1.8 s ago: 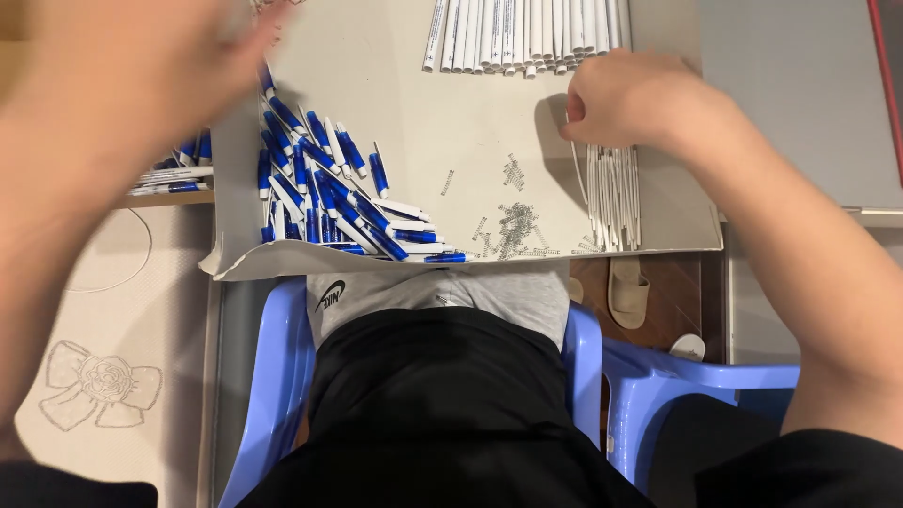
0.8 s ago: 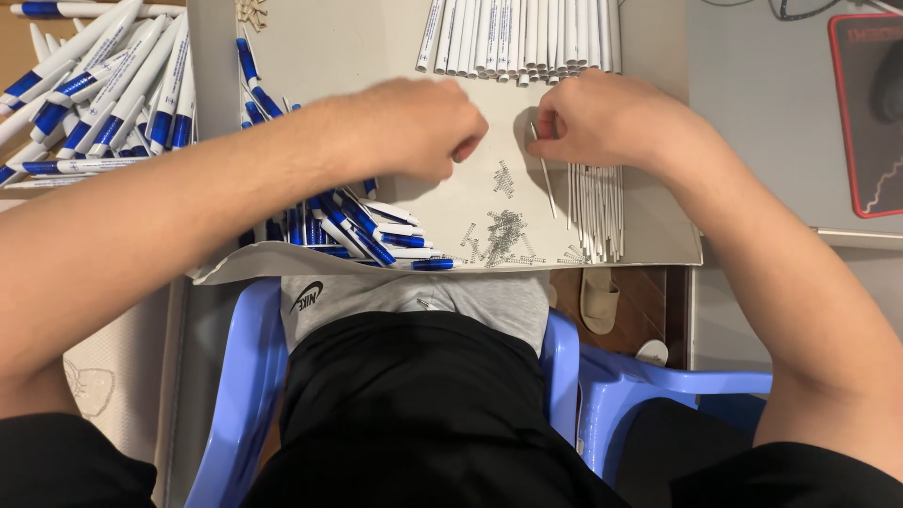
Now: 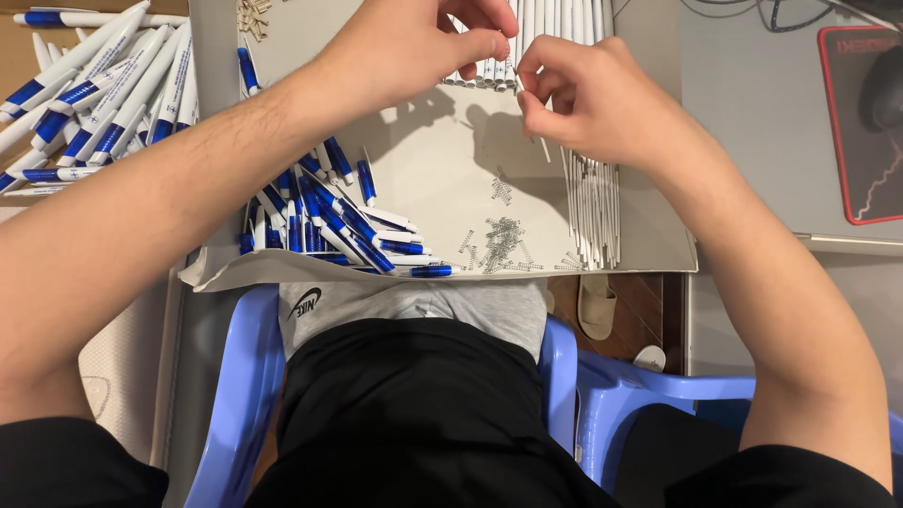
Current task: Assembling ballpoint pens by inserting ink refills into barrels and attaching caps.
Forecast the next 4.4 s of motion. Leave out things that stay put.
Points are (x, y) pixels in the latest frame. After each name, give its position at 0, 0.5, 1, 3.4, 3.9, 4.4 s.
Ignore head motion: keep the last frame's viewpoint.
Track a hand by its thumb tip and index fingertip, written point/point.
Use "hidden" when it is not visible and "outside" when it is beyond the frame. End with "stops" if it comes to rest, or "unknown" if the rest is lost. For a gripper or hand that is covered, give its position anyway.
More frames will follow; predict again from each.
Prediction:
thin white ink refill: (533, 117) (532, 118) hidden hidden hidden (540, 43)
white pen barrel: hidden hidden hidden (493, 74) (453, 112) (511, 96)
left hand: (501, 42)/(507, 38) (501, 43)/(508, 36) (497, 48)/(500, 51) (478, 93)/(469, 79) (487, 88)/(488, 80) (522, 85)/(517, 70)
right hand: (532, 106)/(536, 98) (529, 107)/(532, 97) (529, 81)/(535, 85) unknown

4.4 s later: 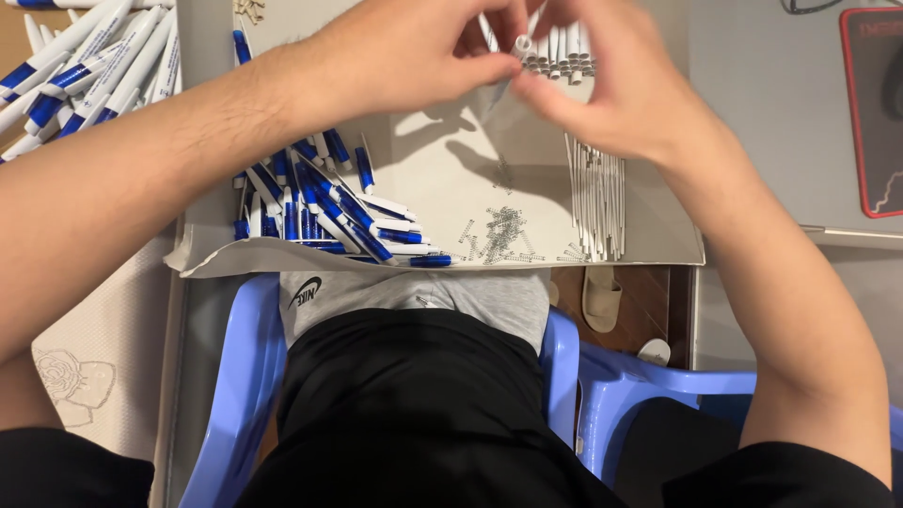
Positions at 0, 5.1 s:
white pen barrel: (506, 78) (505, 57)
right hand: (508, 92)/(509, 36) (507, 86)/(505, 106)

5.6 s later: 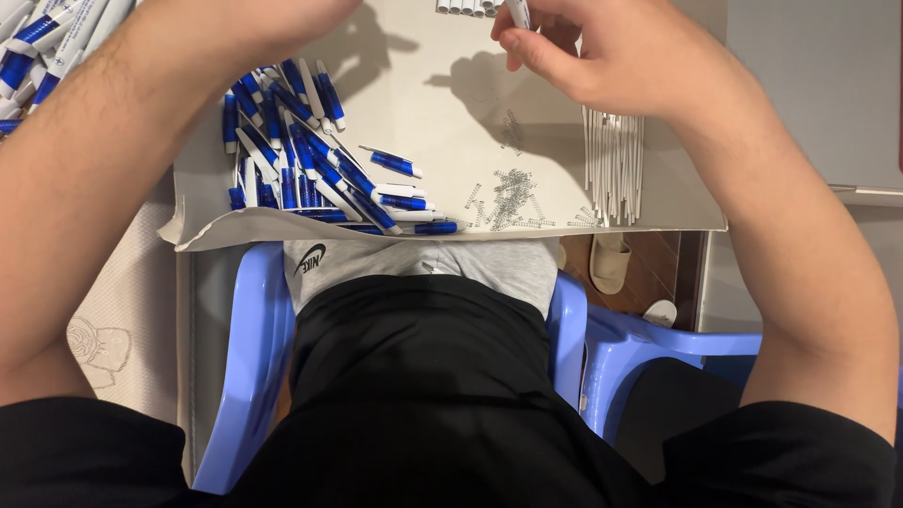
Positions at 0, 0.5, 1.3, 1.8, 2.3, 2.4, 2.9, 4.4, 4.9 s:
white pen barrel: (518, 13) (517, 18) (512, 19) (531, 17) (539, 7) (544, 12) (549, 12) (541, 9) (539, 11)
right hand: (516, 39)/(517, 67) (517, 47)/(522, 77) (516, 51)/(513, 63) (520, 33)/(512, 37) (527, 19)/outside (527, 23)/(503, 9) (528, 27)/(522, 10) (523, 10)/(521, 12) (514, 25)/(518, 9)

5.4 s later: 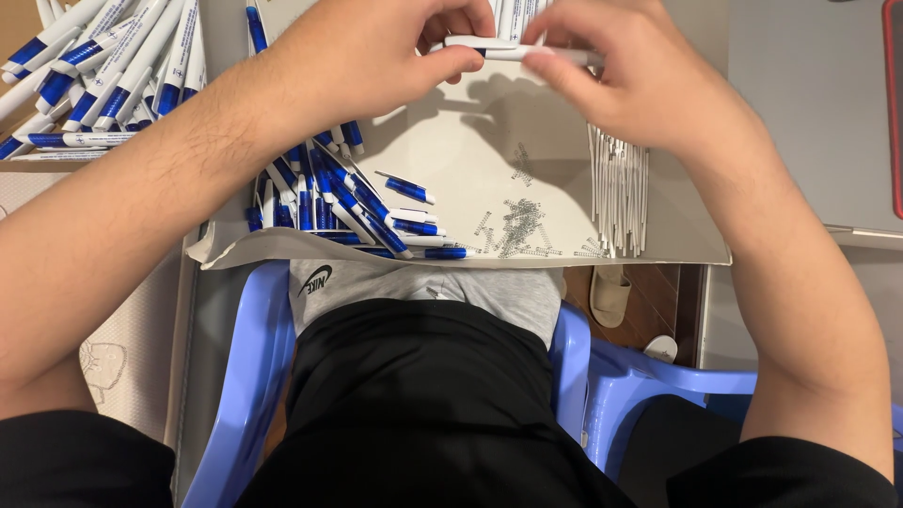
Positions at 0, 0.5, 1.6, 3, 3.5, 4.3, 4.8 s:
white pen barrel: (556, 55) (530, 55) (526, 57) (527, 54) (337, 37) (111, 18) (121, 25)
blue and white pen cap: (476, 47) (476, 47) (474, 51) hidden hidden hidden (138, 99)
right hand: (532, 58)/(532, 57) (542, 40)/(550, 88) (542, 42)/(550, 95) (549, 44)/(541, 80) outside/(569, 45) (565, 105)/(585, 129) (592, 144)/(636, 156)

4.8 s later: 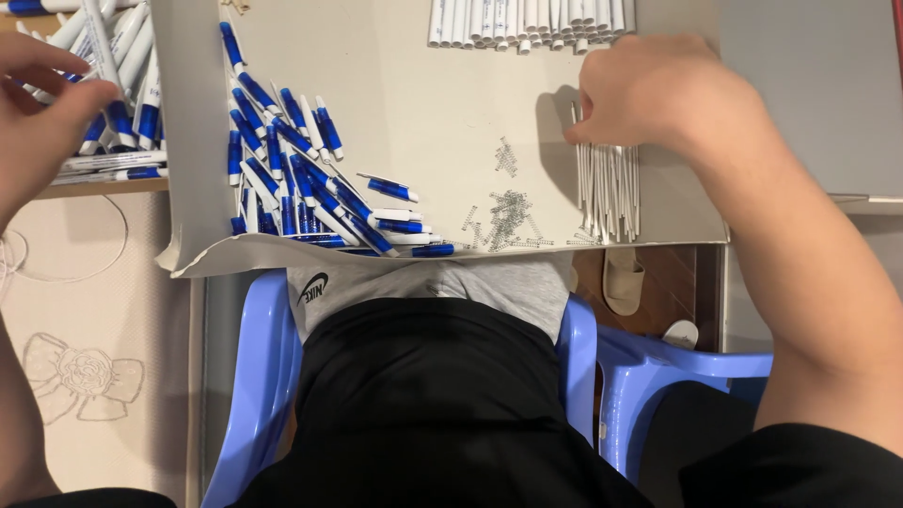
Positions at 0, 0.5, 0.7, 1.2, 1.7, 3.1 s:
thin white ink refill: (580, 162) (586, 158) (588, 154) (579, 118) (574, 23) (535, 96)
left hand: (110, 83)/(84, 69) (354, 42)/(350, 47) (475, 102)/(468, 108) (503, 148)/(502, 161) (509, 149)/(494, 157) (483, 7)/(481, 1)
right hand: (575, 131)/(621, 140) (590, 131)/(622, 133) (572, 122)/(625, 139) (585, 71)/(597, 91) (581, 36)/(607, 56) (553, 90)/(522, 85)

